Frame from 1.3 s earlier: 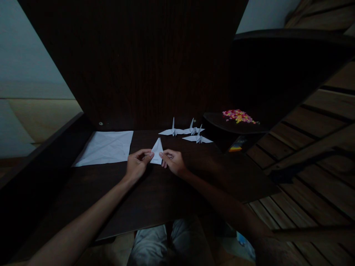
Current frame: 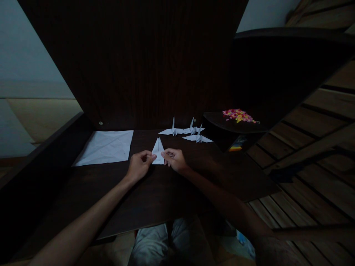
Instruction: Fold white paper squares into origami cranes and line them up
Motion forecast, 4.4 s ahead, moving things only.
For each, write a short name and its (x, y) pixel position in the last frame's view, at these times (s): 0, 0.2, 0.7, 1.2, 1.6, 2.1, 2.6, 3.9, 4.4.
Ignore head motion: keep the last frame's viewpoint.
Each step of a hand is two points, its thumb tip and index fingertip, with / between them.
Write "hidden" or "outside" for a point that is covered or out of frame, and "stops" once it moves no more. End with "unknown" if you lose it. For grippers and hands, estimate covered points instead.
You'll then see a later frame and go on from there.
left hand: (158, 156)/(155, 159) (157, 156)/(154, 159) (155, 153)/(153, 158) (154, 153)/(153, 158) (161, 157)/(159, 159) (159, 157)/(156, 163) (162, 161)/(163, 156) (157, 156)/(154, 147) (158, 157)/(153, 150)
right hand: (160, 153)/(162, 158) (161, 153)/(161, 158) (160, 154)/(161, 160) (161, 153)/(162, 159) (163, 150)/(164, 156) (163, 151)/(164, 156) (162, 151)/(163, 154) (162, 153)/(165, 143) (160, 156)/(164, 145)

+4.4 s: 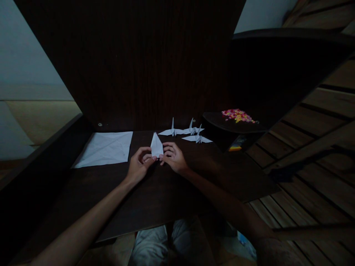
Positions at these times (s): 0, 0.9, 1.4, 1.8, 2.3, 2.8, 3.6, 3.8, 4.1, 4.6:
partly folded white paper crane: (156, 146) (154, 145) (154, 145) (159, 146) (156, 146) (160, 146) (156, 157) (157, 158) (158, 152) (158, 150)
right hand: (160, 157)/(163, 145) (161, 155)/(164, 146) (160, 155)/(161, 152) (160, 157)/(162, 155) (160, 157)/(162, 155) (157, 159)/(162, 156) (161, 157)/(161, 157) (161, 157)/(161, 158) (160, 156)/(163, 154) (160, 157)/(162, 145)

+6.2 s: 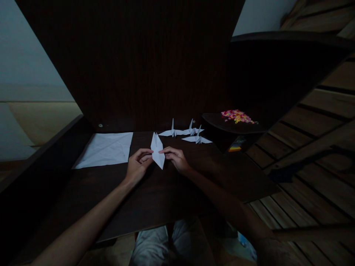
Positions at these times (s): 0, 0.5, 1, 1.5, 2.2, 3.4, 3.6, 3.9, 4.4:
left hand: (156, 158)/(152, 153) (157, 158)/(152, 154) (158, 158)/(150, 157) (159, 159)/(150, 153) (160, 162)/(154, 157) (156, 156)/(150, 156) (155, 155)/(152, 154) (156, 156)/(156, 155) (159, 157)/(159, 152)
right hand: (165, 155)/(161, 155) (161, 156)/(164, 147) (161, 156)/(167, 148) (163, 154)/(167, 147) (162, 157)/(163, 150) (162, 154)/(167, 147) (161, 156)/(166, 148) (159, 159)/(160, 153) (164, 156)/(155, 155)

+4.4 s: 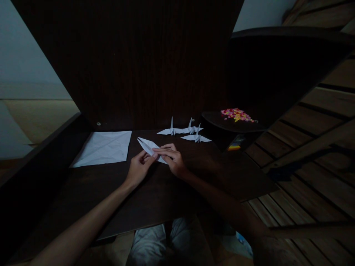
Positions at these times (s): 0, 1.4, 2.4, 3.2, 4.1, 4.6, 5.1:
partly folded white paper crane: (152, 149) (156, 151) (156, 151) (156, 152) (158, 154) stops
left hand: (158, 156)/(158, 150) (154, 156)/(148, 141) (156, 156)/(149, 144) (155, 156)/(153, 154) (156, 157)/(153, 156) (156, 158)/(154, 158) (157, 158)/(157, 158)
right hand: (162, 155)/(154, 153) (161, 155)/(158, 152) (160, 155)/(158, 149) (161, 153)/(161, 151) (160, 153)/(164, 157) (160, 155)/(162, 159) (159, 157)/(161, 160)

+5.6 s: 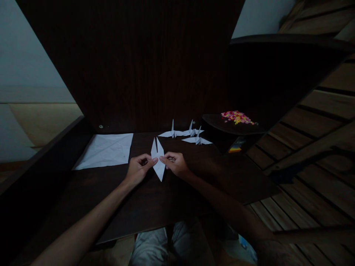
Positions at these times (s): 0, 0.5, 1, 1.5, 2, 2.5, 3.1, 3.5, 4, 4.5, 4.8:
partly folded white paper crane: (158, 159) (159, 151) (160, 155) (157, 159) (160, 168) (159, 169) (157, 165) (158, 166) (157, 162) stops
left hand: (158, 160)/(154, 164) (158, 160)/(159, 158) (156, 159)/(153, 158) (160, 160)/(159, 160) (162, 171)/(166, 167) (164, 173)/(166, 169) (163, 168)/(163, 164) (164, 169)/(163, 167) (162, 164)/(162, 160) stops
right hand: (160, 158)/(164, 162) (160, 159)/(160, 158) (162, 156)/(164, 158) (160, 160)/(163, 159) (167, 156)/(165, 159) (166, 160)/(166, 154) (165, 157)/(165, 155) (164, 156)/(167, 150) (171, 145)/(167, 146) (165, 151)/(165, 156) (165, 151)/(165, 155)

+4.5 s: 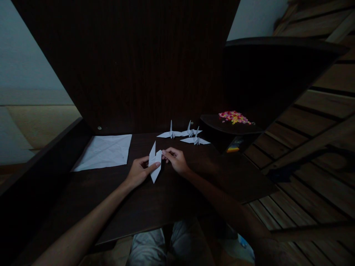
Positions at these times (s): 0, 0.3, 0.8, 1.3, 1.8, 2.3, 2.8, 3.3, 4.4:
partly folded white paper crane: (155, 162) (155, 162) (154, 160) (153, 159) (149, 157) (152, 159) stops
left hand: (160, 164)/(159, 161) (160, 165)/(160, 161) (159, 163)/(158, 160) (157, 161)/(157, 159) (149, 158)/(152, 156) (152, 160)/(155, 159) (152, 161)/(155, 159) (151, 160)/(154, 158) (153, 162)/(156, 161)
right hand: (163, 152)/(163, 156) (163, 152)/(164, 156) (164, 152)/(163, 154) (163, 155)/(164, 153) (158, 167)/(160, 160) (158, 164)/(159, 162) (159, 163)/(161, 165) (159, 165)/(160, 161) (161, 161)/(162, 164)

